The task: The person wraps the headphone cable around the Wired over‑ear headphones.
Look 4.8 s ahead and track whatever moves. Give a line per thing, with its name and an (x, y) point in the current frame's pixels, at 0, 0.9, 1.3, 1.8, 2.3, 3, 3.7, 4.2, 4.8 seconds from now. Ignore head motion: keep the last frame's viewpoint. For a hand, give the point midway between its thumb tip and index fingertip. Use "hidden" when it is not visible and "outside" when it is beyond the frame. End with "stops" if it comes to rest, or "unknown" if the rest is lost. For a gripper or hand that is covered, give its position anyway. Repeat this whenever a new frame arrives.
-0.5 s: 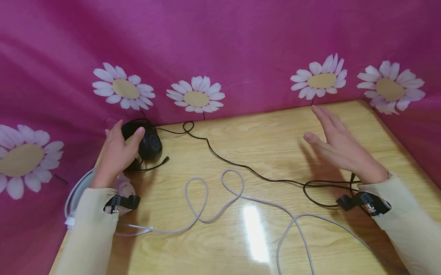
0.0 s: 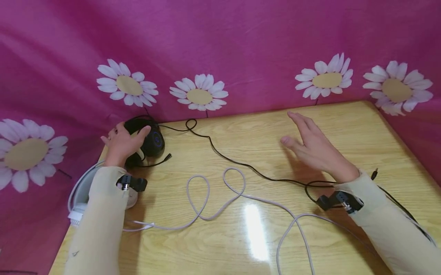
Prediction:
black wired over-ear headphones: (147, 140) (147, 140) (146, 133) (146, 133) (145, 133) (147, 127) (167, 120) (188, 122) (205, 119)
left hand: (141, 125) (142, 133) (147, 135) (141, 136) (142, 136) (143, 131) (160, 126) (179, 129) (193, 131)
right hand: (285, 126) (235, 128) (223, 132) (216, 145) (218, 147) (225, 124) (264, 114) (279, 117) (279, 120)

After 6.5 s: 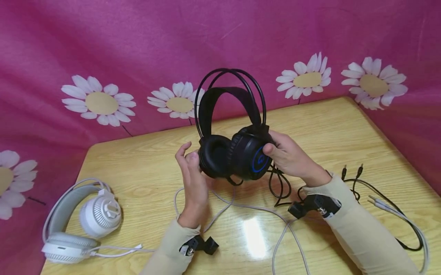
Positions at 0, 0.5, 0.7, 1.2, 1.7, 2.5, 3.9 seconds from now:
black wired over-ear headphones: (234, 141) (235, 166) (231, 174) (235, 186) (238, 183) (243, 180) (210, 163)
left hand: (196, 147) (181, 134) (179, 133) (186, 148) (197, 151) (199, 155) (167, 151)
right hand: (256, 143) (267, 159) (269, 167) (272, 173) (273, 169) (270, 163) (277, 142)

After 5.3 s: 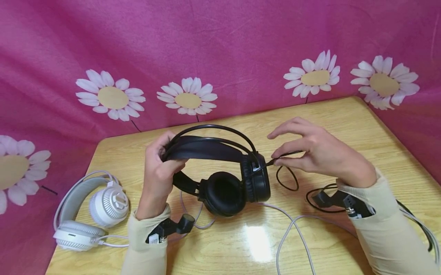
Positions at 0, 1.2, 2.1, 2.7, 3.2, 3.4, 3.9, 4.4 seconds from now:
black wired over-ear headphones: (224, 174) (222, 170) (207, 159) (198, 155) (197, 154) (199, 155) (202, 157) (209, 165)
left hand: (190, 153) (186, 148) (160, 145) (150, 143) (152, 142) (153, 141) (158, 142) (165, 147)
right hand: (275, 161) (276, 160) (272, 178) (269, 165) (273, 164) (274, 158) (297, 130) (294, 122)

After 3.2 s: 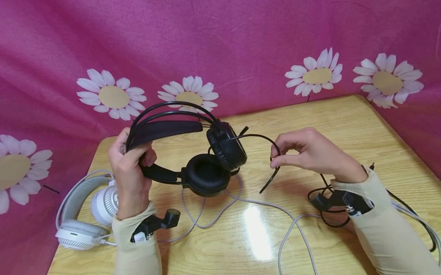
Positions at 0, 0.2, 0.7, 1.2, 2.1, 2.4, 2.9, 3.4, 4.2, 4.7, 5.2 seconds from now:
black wired over-ear headphones: (198, 154) (200, 154) (203, 156) (210, 164) (222, 174) (218, 186) (217, 184) (217, 183) (222, 185) (233, 196) (243, 210)
left hand: (153, 141) (154, 141) (159, 141) (166, 146) (188, 151) (198, 160) (197, 159) (197, 158) (192, 159) (186, 159) (186, 154)
right hand: (274, 163) (276, 157) (299, 129) (296, 121) (329, 112) (309, 128) (298, 125) (297, 125) (311, 122) (301, 124) (284, 143)

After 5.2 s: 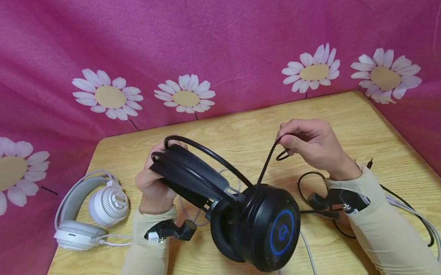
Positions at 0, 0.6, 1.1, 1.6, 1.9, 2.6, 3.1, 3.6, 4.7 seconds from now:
black wired over-ear headphones: (238, 209) (248, 195) (249, 160) (243, 109) (224, 103) (217, 109) (213, 118) (217, 126) (202, 123)
left hand: (180, 153) (176, 160) (178, 149) (187, 132) (183, 132) (175, 132) (177, 132) (179, 133) (165, 136)
right hand: (279, 141) (263, 146) unknown

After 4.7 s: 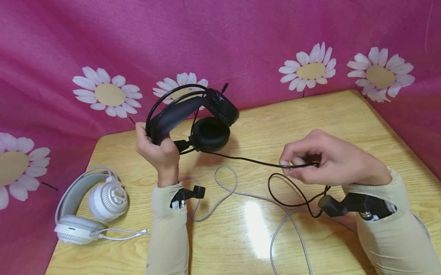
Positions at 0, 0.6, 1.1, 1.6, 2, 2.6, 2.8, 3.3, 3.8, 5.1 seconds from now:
black wired over-ear headphones: (200, 120) (202, 123) (204, 131) (208, 128) (216, 141) (222, 175) (220, 195) (195, 206) (189, 194) (194, 105)
left hand: (164, 132) (160, 122) (166, 112) (172, 117) (180, 122) (181, 130) (191, 134) (212, 132) (210, 128) (193, 125)
right hand: (288, 172) (291, 152) (282, 141) (283, 132) (281, 135) (280, 157) (270, 166) (251, 167) (245, 166) (243, 158)

